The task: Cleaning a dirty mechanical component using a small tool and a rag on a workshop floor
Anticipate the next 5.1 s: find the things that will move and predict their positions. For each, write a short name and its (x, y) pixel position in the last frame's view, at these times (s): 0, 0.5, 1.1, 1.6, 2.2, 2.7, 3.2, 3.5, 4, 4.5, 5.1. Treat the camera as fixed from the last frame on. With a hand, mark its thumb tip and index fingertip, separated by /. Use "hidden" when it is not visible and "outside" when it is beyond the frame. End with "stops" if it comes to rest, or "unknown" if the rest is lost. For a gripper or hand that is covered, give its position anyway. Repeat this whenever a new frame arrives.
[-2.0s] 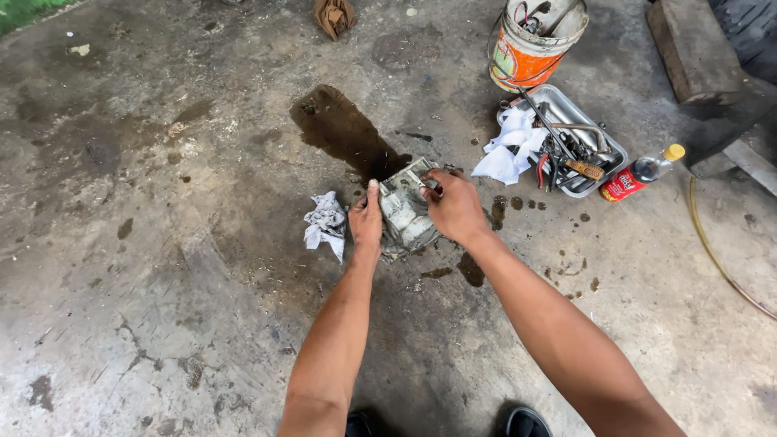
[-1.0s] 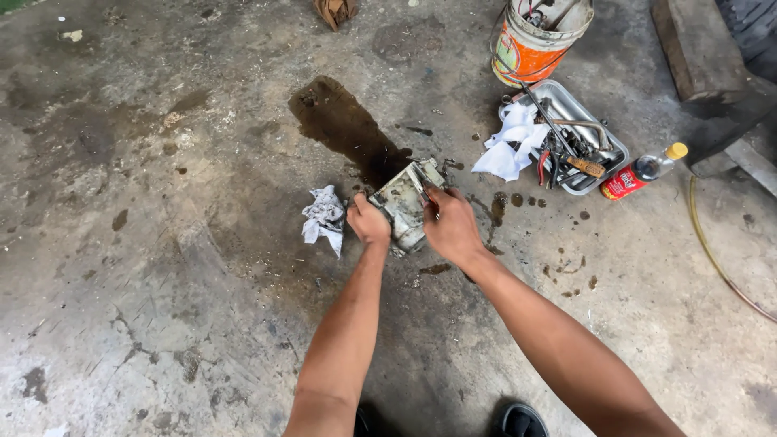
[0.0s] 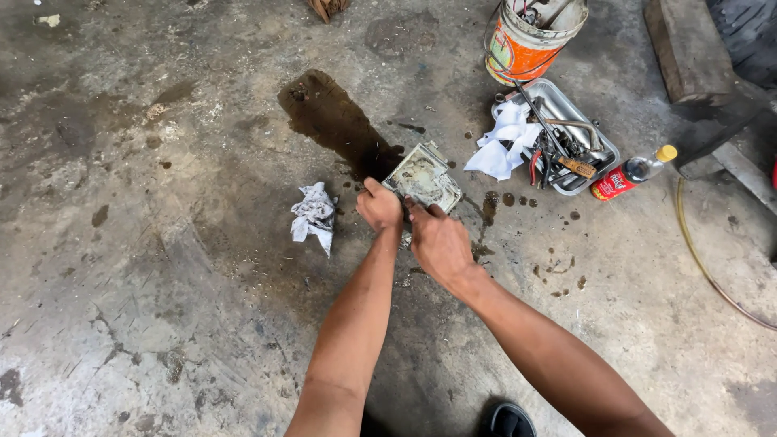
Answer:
small orange-handled cleaning tool: (410, 212) (414, 209) (410, 207) (411, 205) (416, 198) (415, 195) (417, 196) (415, 195) (411, 203) (411, 193) (404, 195)
right hand: (415, 221)/(404, 212) (427, 226)/(411, 202) (416, 218)/(409, 211) (413, 214)/(408, 208) (410, 203)/(403, 196) (408, 204)/(402, 198) (419, 202)/(412, 196) (418, 206)/(408, 198) (420, 211)/(407, 199) (416, 200)/(411, 191) (399, 206)/(392, 196)

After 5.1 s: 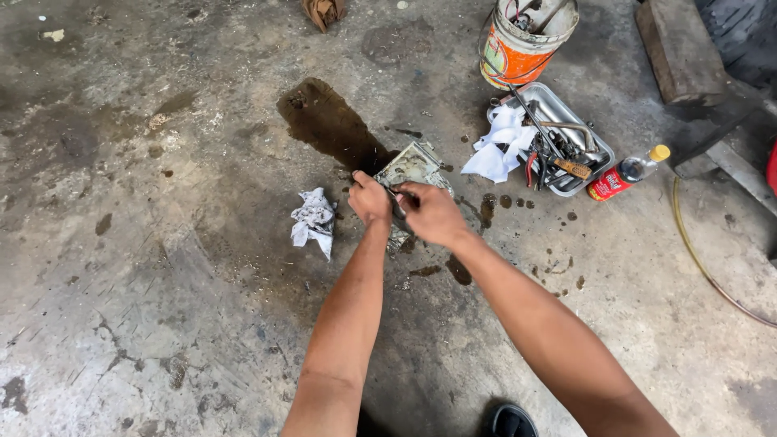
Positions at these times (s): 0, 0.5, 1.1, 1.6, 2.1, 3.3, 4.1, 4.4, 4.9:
right hand: (395, 207)/(388, 198) (406, 198)/(402, 190) (393, 206)/(389, 196) (405, 195)/(401, 188) (397, 206)/(390, 199) (399, 200)/(395, 198) (403, 200)/(398, 190) (400, 199)/(393, 191) (392, 206)/(385, 203)

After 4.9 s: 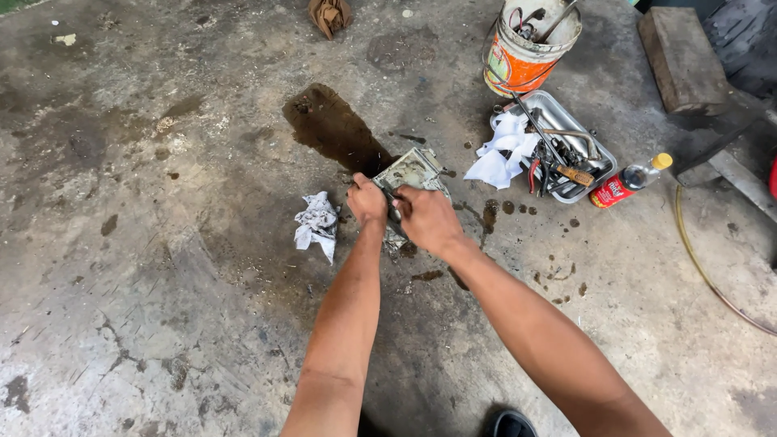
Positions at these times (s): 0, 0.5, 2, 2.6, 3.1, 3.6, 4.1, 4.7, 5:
small orange-handled cleaning tool: (396, 200) (400, 197) (397, 197) (400, 198) (404, 195) (423, 186) (410, 194) (414, 199) (413, 199)
right hand: (395, 208)/(389, 205) (398, 211)/(393, 205) (394, 210)/(387, 205) (400, 211)/(396, 205) (407, 201)/(400, 194) (423, 192)/(421, 189) (416, 201)/(410, 195) (417, 208)/(412, 203) (418, 211)/(411, 205)

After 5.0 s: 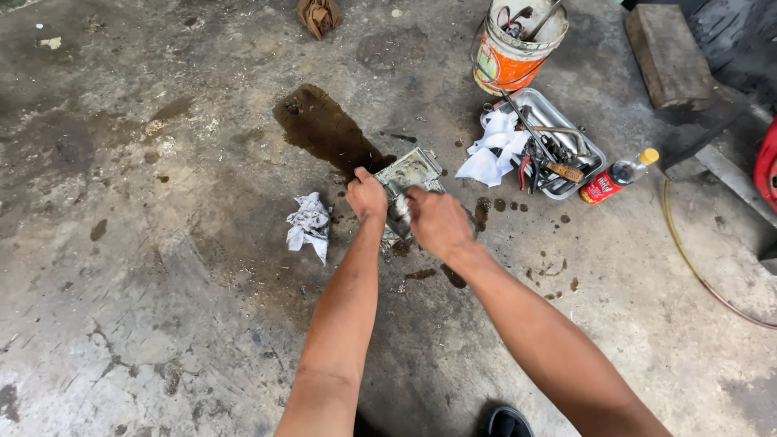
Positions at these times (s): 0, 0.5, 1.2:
grimy metal engine casing: (407, 195) (413, 223) (416, 212)
small orange-handled cleaning tool: (404, 199) (437, 191) (460, 200)
left hand: (358, 168)/(365, 181) (395, 168)/(394, 189) (409, 171)/(363, 166)
right hand: (409, 210)/(402, 205) (432, 202)/(433, 200) (433, 191)/(443, 195)

